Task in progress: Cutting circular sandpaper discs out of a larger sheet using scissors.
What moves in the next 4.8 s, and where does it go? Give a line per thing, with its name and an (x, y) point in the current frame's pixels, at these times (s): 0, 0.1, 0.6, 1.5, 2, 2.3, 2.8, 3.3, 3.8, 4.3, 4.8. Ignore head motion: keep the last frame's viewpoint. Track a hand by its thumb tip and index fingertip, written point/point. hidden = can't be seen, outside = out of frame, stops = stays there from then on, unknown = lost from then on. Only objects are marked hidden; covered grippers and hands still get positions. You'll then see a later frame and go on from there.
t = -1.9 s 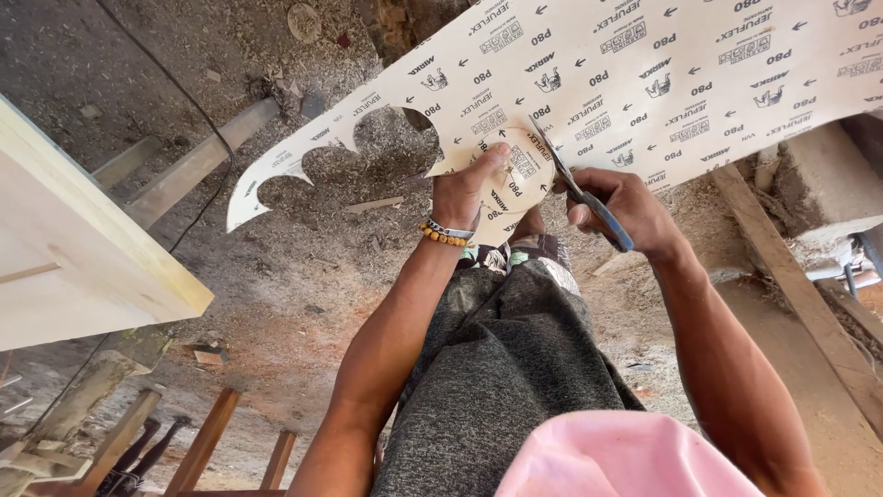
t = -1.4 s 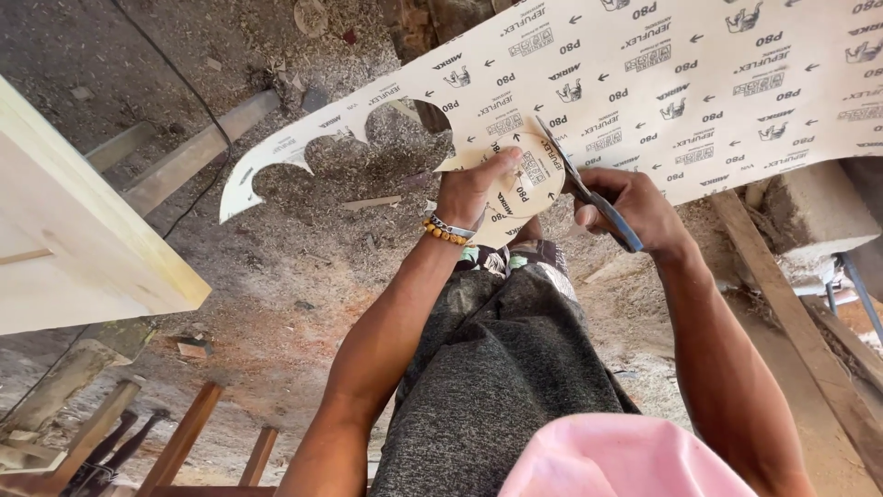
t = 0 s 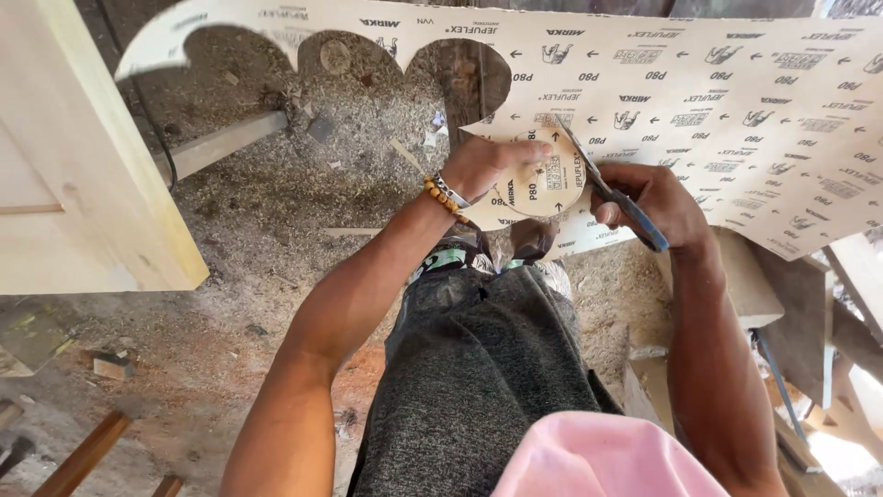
blue-handled metal scissors: (607, 192) (614, 189) (670, 257) (714, 307) (731, 297) (741, 294) (814, 447) hidden outside outside outside
large printed sandpaper sheet with scalloped edge: (648, 117) (664, 114) (769, 229) (869, 320) (873, 442) outside outside hidden hidden hidden hidden
round P80 sandpaper disc: (546, 174) (549, 175) (575, 257) (585, 289) (601, 352) (596, 348) (613, 340) outside outside outside outside
left hand: (542, 155)/(546, 155) (550, 155)/(556, 142) (580, 242)/(580, 209) (603, 296)/(594, 254) (629, 390)/(631, 295) (617, 377)/(622, 298) (672, 362)/(617, 297) outside outside outside outside
right hand: (595, 218)/(586, 192) (600, 219)/(595, 180) (662, 301)/(641, 237) (700, 351)/(666, 286) (718, 334)/(686, 277) (737, 331)/(693, 276) (699, 449)/(729, 406) unknown

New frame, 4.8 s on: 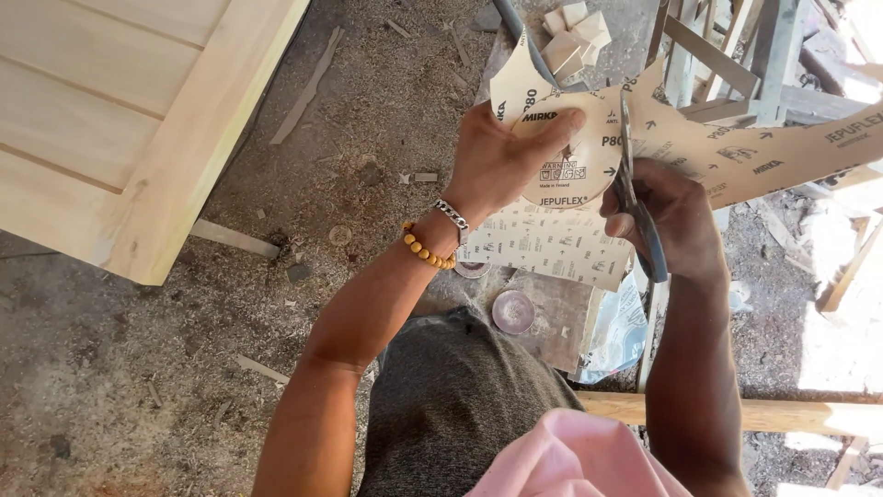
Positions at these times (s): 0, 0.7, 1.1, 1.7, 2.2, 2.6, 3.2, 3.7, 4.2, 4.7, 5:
blue-handled metal scissors: (629, 191) (631, 205) (629, 212) (629, 238) (612, 228) (557, 261) (588, 273) (644, 225) (602, 279) stops
large printed sandpaper sheet with scalloped edge: (655, 149) (645, 153) (646, 167) (633, 187) (562, 181) (518, 165) stops
round P80 sandpaper disc: (567, 152) (564, 172) (565, 180) (562, 208) (504, 162) (445, 178) (526, 275) (558, 227) stops
left hand: (580, 123)/(571, 120) (582, 146)/(574, 137) (580, 157)/(573, 153) (583, 189)/(578, 186) (515, 147)/(509, 133) (444, 162)/(439, 167) (540, 274)/(514, 267) (565, 218)/(551, 207) (568, 218)/(561, 209) stops
right hand: (612, 229)/(610, 196) (628, 246)/(611, 213) (622, 255)/(611, 228) (632, 279)/(610, 248) (596, 246)/(591, 231) (541, 276)/(561, 269) (566, 264)/(578, 248) (602, 233)/(617, 222) (605, 307)/(574, 277) (585, 298)/(578, 281) (577, 299)/(577, 283)

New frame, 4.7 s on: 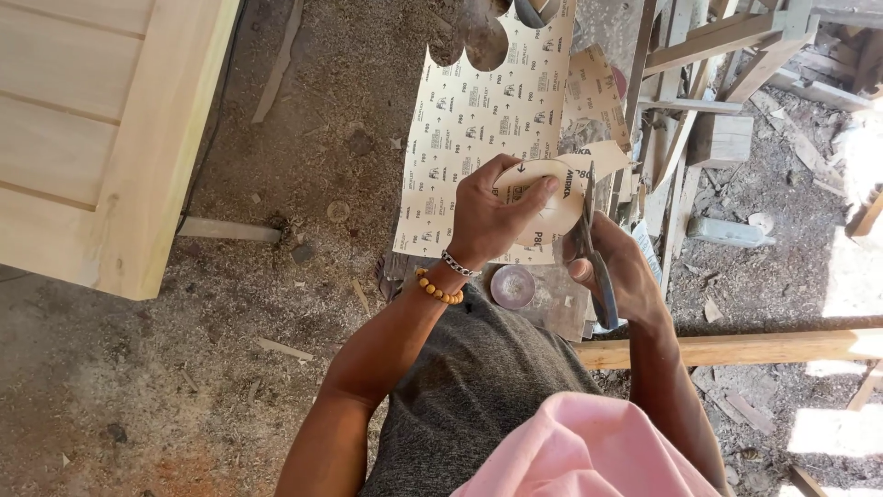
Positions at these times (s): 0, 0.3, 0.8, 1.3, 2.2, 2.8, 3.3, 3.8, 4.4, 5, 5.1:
blue-handled metal scissors: (588, 244) (588, 244) (598, 249) (598, 247) (604, 260) (637, 214) (595, 220) (595, 249) (556, 263) (520, 261) (519, 258)
round P80 sandpaper disc: (539, 199) (538, 200) (541, 206) (539, 214) (537, 239) (570, 222) (562, 220) (536, 202) (535, 196) (505, 220) (510, 220)
left hand: (550, 186)/(543, 177) (548, 184)/(541, 175) (554, 193)/(546, 180) (556, 205)/(550, 193) (558, 238)/(552, 214) (554, 206)/(565, 210) (545, 206)/(553, 212) (521, 187)/(531, 187) (514, 182)/(525, 183) (497, 207)/(497, 201) (495, 206)/(495, 201)
right hand: (576, 273)/(572, 249) (569, 273)/(570, 251) (577, 274)/(579, 250) (582, 279)/(584, 256) (596, 292)/(589, 258) (597, 221)/(619, 209) (578, 222)/(592, 215) (570, 259)/(583, 231) (572, 269)/(531, 271) (535, 245)/(505, 268) (533, 239)/(503, 266)

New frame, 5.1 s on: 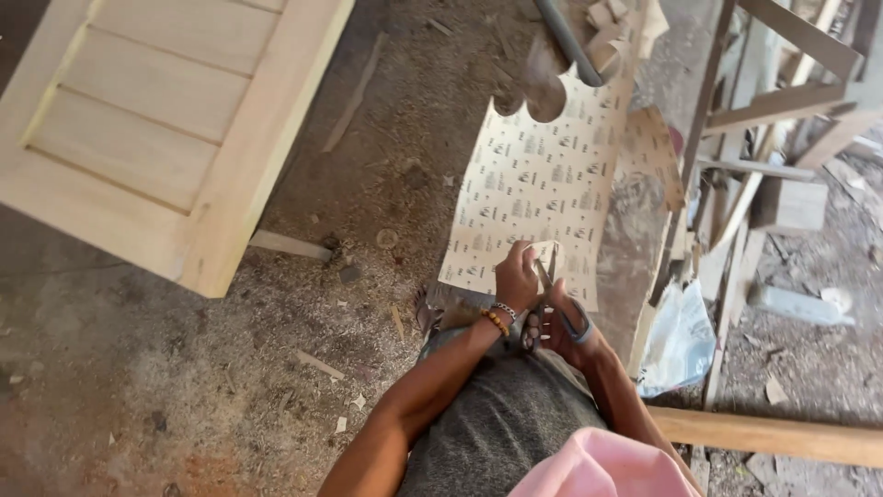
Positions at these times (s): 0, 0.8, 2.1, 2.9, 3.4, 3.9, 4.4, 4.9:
blue-handled metal scissors: (548, 298) (610, 294) (582, 307) (585, 310) (589, 309) (588, 315) (582, 302) (574, 297)
round P80 sandpaper disc: (544, 261) (522, 247) (576, 228) (576, 239) (577, 243) (549, 209) (560, 214) (562, 219)
left hand: (530, 246)/(530, 241) (507, 226)/(507, 226) (549, 219)/(560, 217) (555, 230)/(563, 226) (558, 234)/(561, 233) (534, 205)/(520, 188) (554, 219)/(545, 192) (547, 215)/(550, 208)
right hand: (563, 281)/(532, 304) (582, 291)/(596, 275) (563, 329)/(563, 313) (567, 336)/(566, 317) (569, 338)/(565, 317) (585, 353)/(564, 314) (589, 333)/(558, 302) (565, 322)/(557, 304)

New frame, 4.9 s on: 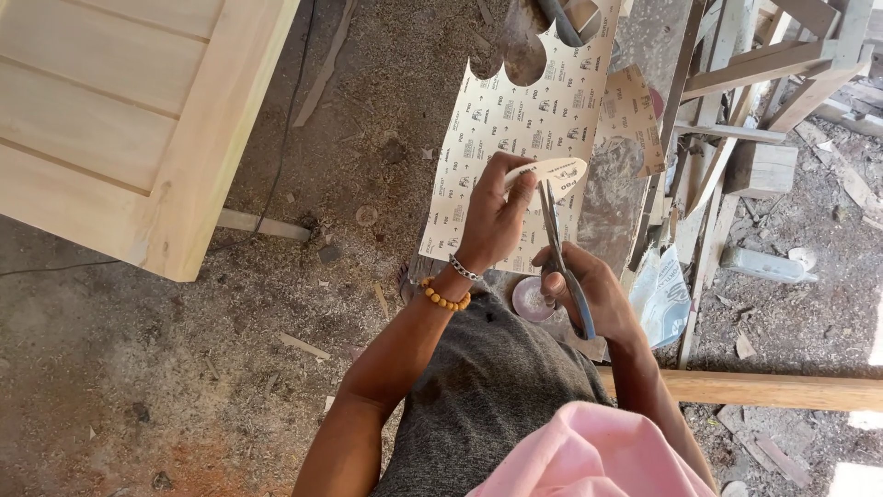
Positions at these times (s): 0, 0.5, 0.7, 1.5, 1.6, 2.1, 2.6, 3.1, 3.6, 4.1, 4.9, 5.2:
round P80 sandpaper disc: (546, 179) (549, 186) (550, 190) (539, 192) (527, 171) (545, 177) (548, 188) (551, 190) (558, 190) (554, 201) (542, 182) (549, 189)
left hand: (532, 175)/(535, 169) (529, 175)/(535, 167) (531, 178)/(538, 177) (525, 181)/(531, 168) (517, 174)/(512, 160) (522, 164)/(527, 162) (524, 173)/(533, 187) (529, 181)/(538, 184) (528, 185)/(532, 179) (535, 181)/(539, 180) (531, 172)/(533, 165) (531, 177)/(540, 181)
right hand: (550, 282)/(541, 268) (539, 284)/(547, 275) (545, 286)/(544, 272) (548, 297)/(542, 275) (554, 305)/(541, 278) (550, 283)/(546, 261) (545, 285)/(545, 260) (541, 279)/(548, 266) (555, 283)/(546, 264) (548, 290)/(552, 272) (553, 290)/(550, 268) (543, 282)/(547, 263)

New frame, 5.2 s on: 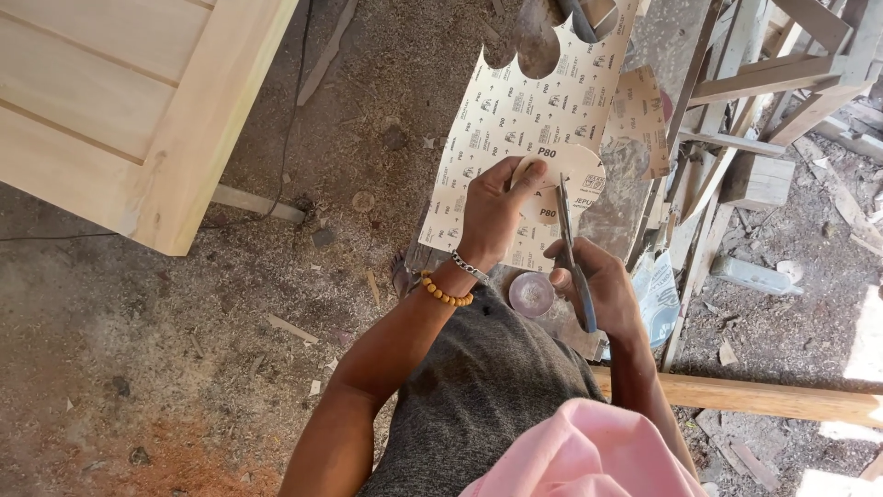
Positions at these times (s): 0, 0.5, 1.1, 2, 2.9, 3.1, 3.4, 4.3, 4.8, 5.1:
round P80 sandpaper disc: (559, 182) (560, 186) (539, 170) (540, 172) (541, 173) (544, 177) (544, 182) (549, 193) (556, 190) (550, 196)
left hand: (542, 169)/(550, 174) (539, 176)/(547, 179) (530, 174)/(526, 161) (525, 166)/(516, 153) (524, 166)/(517, 155) (528, 168)/(524, 162) (520, 165)/(529, 172) (526, 173)/(528, 194) (532, 173)/(535, 172) (535, 174)/(538, 172)
right hand: (547, 276)/(551, 258) (543, 276)/(552, 266) (550, 291)/(544, 268) (547, 294)/(547, 272) (542, 283)/(546, 266) (541, 278)/(545, 264) (539, 276)/(544, 264) (536, 282)/(542, 270) (561, 281)/(550, 263) (546, 286)/(550, 272)

